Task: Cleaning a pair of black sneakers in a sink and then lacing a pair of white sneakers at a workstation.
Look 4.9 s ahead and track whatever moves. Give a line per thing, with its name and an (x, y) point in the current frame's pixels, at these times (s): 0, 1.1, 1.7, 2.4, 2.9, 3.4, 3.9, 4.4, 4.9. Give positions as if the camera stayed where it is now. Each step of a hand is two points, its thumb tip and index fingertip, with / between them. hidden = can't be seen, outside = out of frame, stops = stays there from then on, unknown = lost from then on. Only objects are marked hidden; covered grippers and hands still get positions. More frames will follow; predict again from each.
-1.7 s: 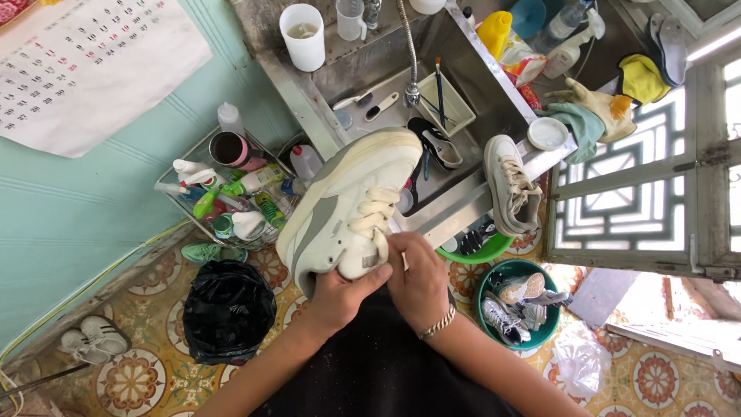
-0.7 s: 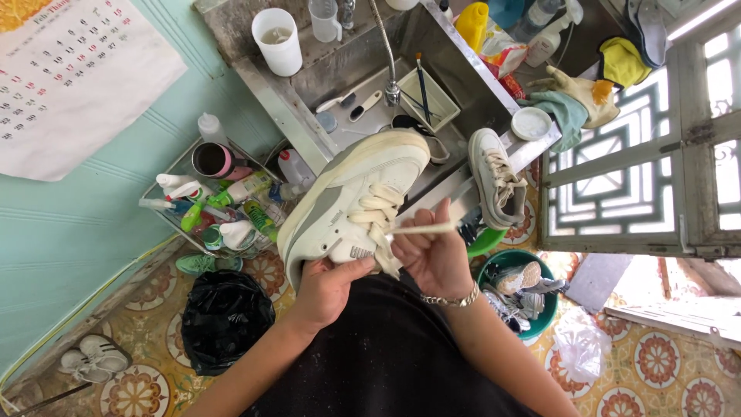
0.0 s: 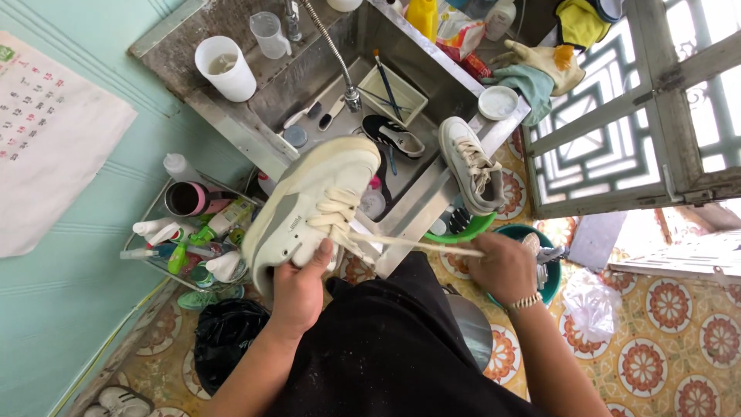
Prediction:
white sneaker with grey stripe: (310, 212) (374, 234) (389, 270) (367, 229) (372, 212) (360, 210) (361, 204) (297, 198) (361, 207)
cream shoelace: (365, 232) (394, 259) (454, 261) (433, 285) (454, 312) (429, 249) (431, 225) (402, 229) (404, 224)
left hand: (327, 245)/(327, 224) (367, 256)/(371, 235) (375, 284)/(389, 261) (375, 262)/(380, 246) (375, 243)/(382, 228) (382, 242)/(384, 222) (375, 239)/(378, 220) (316, 223)/(318, 209) (387, 241)/(390, 220)
right hand: (451, 250)/(471, 261) (435, 287)/(408, 297) (501, 237)/(492, 216) (428, 238)/(433, 229) (398, 261)/(415, 261) (440, 202)/(451, 221) (496, 199)/(483, 224) (491, 258)/(500, 255) (404, 216)/(403, 200)

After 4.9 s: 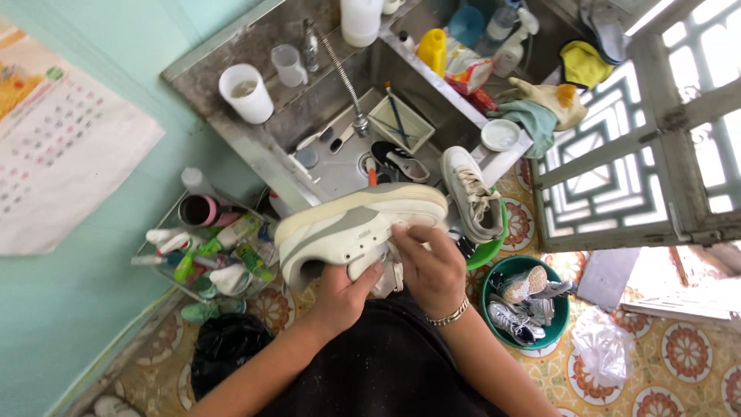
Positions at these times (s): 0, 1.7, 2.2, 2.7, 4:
white sneaker with grey stripe: (357, 229) (349, 232) (361, 220) (396, 232) (328, 226)
cream shoelace: (396, 249) hidden hidden hidden (430, 249)
left hand: (379, 264)/(384, 244) (384, 257)/(389, 236) (395, 247)/(388, 218) (409, 258)/(408, 238) (339, 263)/(346, 231)
right hand: (397, 241)/(395, 225) (420, 237)/(429, 224) unknown

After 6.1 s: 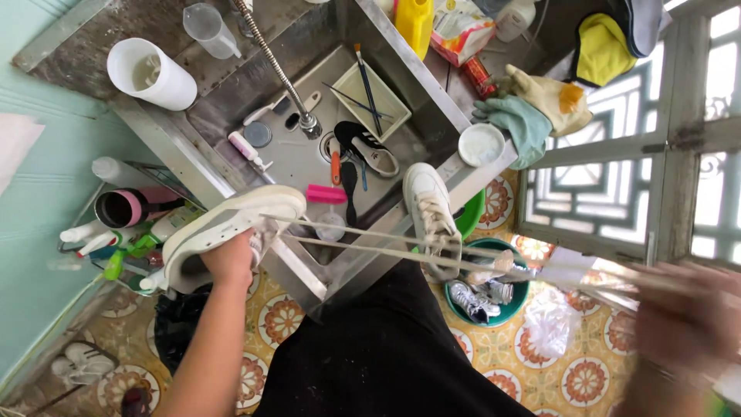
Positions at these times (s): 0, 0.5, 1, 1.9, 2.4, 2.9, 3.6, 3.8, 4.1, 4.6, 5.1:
white sneaker with grey stripe: (232, 232) (298, 196) (301, 170) stops
cream shoelace: (463, 255) (464, 273) (465, 300) (322, 331) (306, 336) (339, 246) (329, 222) (324, 240) stops
white sneaker with grey stripe: (433, 220) (433, 220) (433, 220) (433, 220) (433, 220) (433, 220) (430, 218) (432, 223) (377, 247) (369, 310) (396, 317)
cream shoelace: (438, 222) (438, 222) (438, 222) (438, 222) (438, 222) (438, 222) (435, 221) (436, 227) (384, 252) (363, 306) (377, 317)
left hand: (252, 224)/(244, 214) (304, 182)/(308, 180) (436, 251)/(433, 205) (245, 311)/(269, 348) (298, 270)/(352, 270) (327, 219)/(317, 225) (335, 243)/(335, 231) (302, 256)/(304, 248) (365, 302)/(347, 253) (332, 341)/(347, 275) (336, 336)/(331, 331)

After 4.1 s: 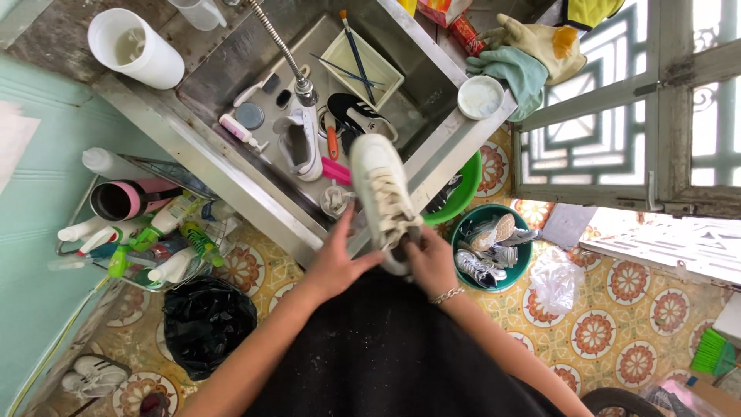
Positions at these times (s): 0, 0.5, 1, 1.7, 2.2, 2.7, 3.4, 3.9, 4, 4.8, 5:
white sneaker with grey stripe: (383, 203) (383, 255) (412, 251) (405, 249) (373, 287) (386, 296) (374, 284) (385, 292) (385, 292) (399, 212) (384, 191)
cream shoelace: (390, 206) (377, 250) (393, 252) (397, 251) (382, 289) (411, 287) (397, 297) (415, 283) (418, 280) (395, 225) (386, 228)
left hand: (377, 253)/(353, 209) (349, 286)/(358, 221) (355, 273)/(349, 270) (354, 247)/(382, 248) (375, 275)/(374, 275) (373, 285)/(369, 292) (377, 292)/(373, 284) (379, 303)/(366, 302) (379, 297)/(367, 297) (365, 220)/(378, 214) (344, 197)/(360, 190)
right hand: (406, 242)/(404, 232) (435, 230)/(429, 206) (457, 253)/(464, 234) (445, 261)/(463, 235) (392, 281)/(393, 272) (563, 180)/(555, 188) (396, 287)/(395, 271) (550, 200)/(534, 205) (549, 191)/(537, 194) (413, 316)/(402, 315) (482, 384)/(437, 390)

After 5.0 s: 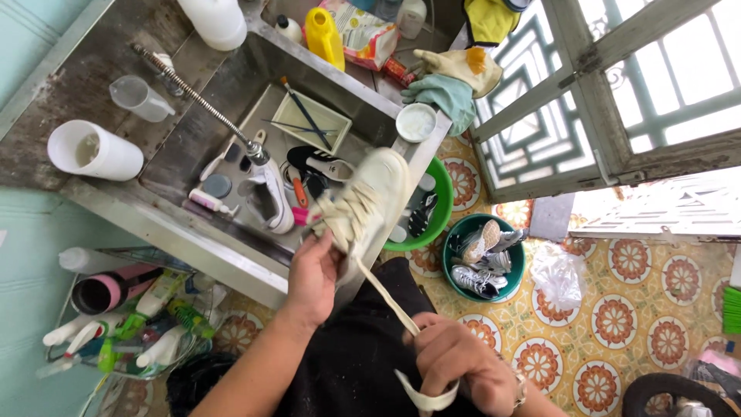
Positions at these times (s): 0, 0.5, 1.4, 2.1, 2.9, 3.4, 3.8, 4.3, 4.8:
white sneaker with grey stripe: (365, 217) (385, 222) (389, 246) (373, 217) (377, 203) (390, 220) (349, 202) (341, 195) (344, 197)
cream shoelace: (361, 249) (383, 231) (381, 262) (371, 244) (372, 221) (383, 243) (361, 251) (355, 237) (354, 235)
left hand: (327, 230)/(341, 221) (359, 259)/(377, 250) (338, 244)/(364, 248) (318, 213)/(343, 224) (348, 242)/(359, 218) (373, 277)/(378, 252) (358, 249)/(361, 227) (359, 262)/(355, 218) (354, 244)/(354, 225)
right hand: (481, 378)/(447, 397) (382, 263)/(386, 243) (379, 334)/(397, 331) (374, 348)/(380, 341) (398, 260)/(402, 241) (365, 281)/(377, 283) (362, 285)/(381, 288) (352, 312)/(350, 300) (337, 316)/(363, 322)

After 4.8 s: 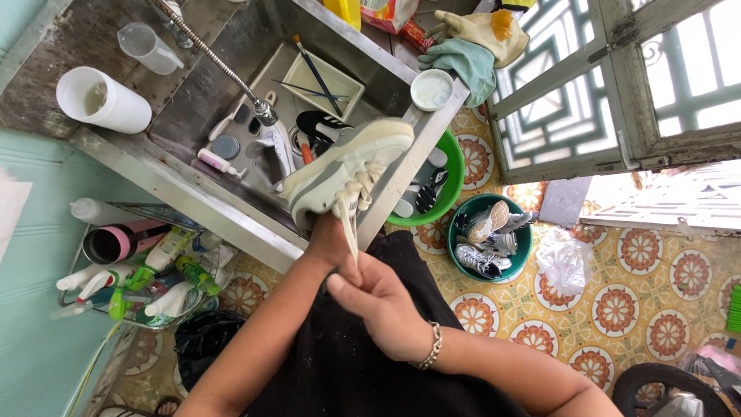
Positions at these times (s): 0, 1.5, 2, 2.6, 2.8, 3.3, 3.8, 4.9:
white sneaker with grey stripe: (345, 171) (355, 216) (353, 232) (356, 228) (348, 219) (365, 234) (368, 242) (359, 271)
cream shoelace: (353, 203) (369, 259) (385, 279) (380, 279) (387, 269) (400, 259) (411, 249) (399, 301)
left hand: (353, 220)/(354, 201) (366, 261)/(370, 237) (357, 276)/(361, 266) (350, 273)/(363, 260) (354, 273)/(365, 247) (362, 289)/(364, 280) (368, 292)/(376, 281) (348, 293)/(354, 270)
right hand: (333, 282)/(358, 289) (380, 254)/(386, 231) (391, 285)/(395, 273) (397, 306)/(409, 299) (393, 294)/(390, 274) (391, 298)/(397, 293) (395, 307)/(407, 304) (593, 191)/(637, 184)

